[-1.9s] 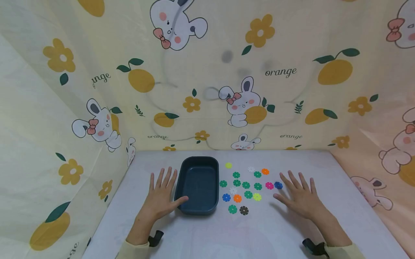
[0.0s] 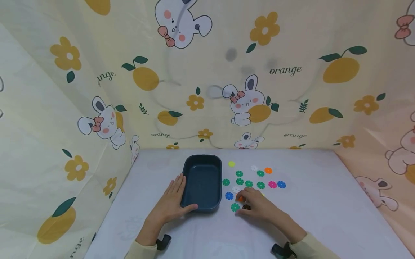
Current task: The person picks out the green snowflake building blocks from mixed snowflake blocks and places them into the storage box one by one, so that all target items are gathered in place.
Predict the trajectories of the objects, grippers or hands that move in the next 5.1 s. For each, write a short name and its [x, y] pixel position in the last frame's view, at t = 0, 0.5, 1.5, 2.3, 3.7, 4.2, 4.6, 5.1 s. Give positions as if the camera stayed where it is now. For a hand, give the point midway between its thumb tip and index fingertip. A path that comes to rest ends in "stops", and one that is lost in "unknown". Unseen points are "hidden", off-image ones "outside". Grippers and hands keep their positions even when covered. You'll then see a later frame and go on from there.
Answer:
green snowflake block: [235, 207] [234, 208] [224, 191] [201, 187] [193, 194] stops
right hand: [239, 206] [238, 208] [230, 190] [206, 184] [200, 184] [222, 171] [233, 174] [230, 182]

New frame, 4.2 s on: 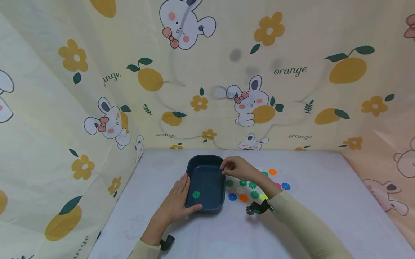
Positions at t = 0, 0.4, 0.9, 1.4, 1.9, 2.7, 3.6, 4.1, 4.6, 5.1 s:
green snowflake block: [230, 183] [230, 183] [230, 183] [231, 182] [229, 169] [203, 178] [197, 187] stops
right hand: [226, 172] [237, 175] [234, 183] [238, 179] [234, 168] [208, 176] [202, 183] [202, 179] [223, 171] [243, 175]

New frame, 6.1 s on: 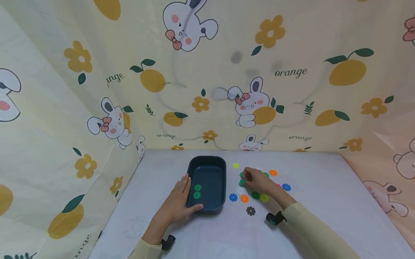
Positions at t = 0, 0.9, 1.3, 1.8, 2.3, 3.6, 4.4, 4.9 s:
green snowflake block: [242, 183] [220, 171] [206, 174] [201, 175] [200, 179] stops
right hand: [247, 181] [225, 170] [211, 171] [207, 173] [206, 176] [212, 169] [243, 169] [247, 175]

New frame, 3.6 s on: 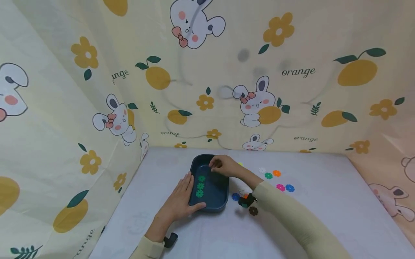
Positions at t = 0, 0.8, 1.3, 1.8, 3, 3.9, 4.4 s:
green snowflake block: [246, 175] [246, 175] [246, 175] [243, 174] [211, 166] [207, 169] [204, 172]
right hand: [215, 168] [246, 168] [250, 175] [248, 172] [217, 165] [212, 167] [210, 170]

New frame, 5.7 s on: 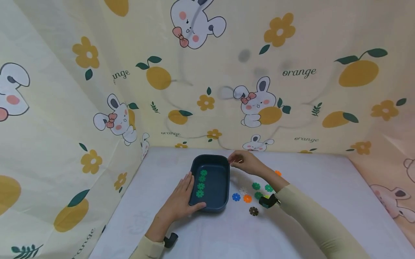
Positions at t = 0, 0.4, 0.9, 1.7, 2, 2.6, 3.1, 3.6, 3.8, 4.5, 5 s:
green snowflake block: [256, 186] [256, 186] [256, 186] [249, 180] [238, 175] [216, 181] [210, 186] [209, 192] stops
right hand: [234, 163] [254, 174] [260, 186] [254, 179] [243, 174] [220, 179] [213, 183] [212, 188] [212, 189] [215, 179] [241, 177]

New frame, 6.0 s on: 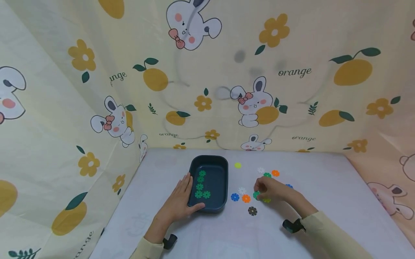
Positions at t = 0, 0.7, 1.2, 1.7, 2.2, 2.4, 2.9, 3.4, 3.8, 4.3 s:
green snowflake block: [256, 195] [244, 183] [226, 177] [212, 180] [209, 182] [208, 184] stops
right hand: [259, 195] [247, 181] [230, 175] [217, 177] [213, 179] [212, 180] [211, 181] [213, 175] [233, 169] [258, 176]

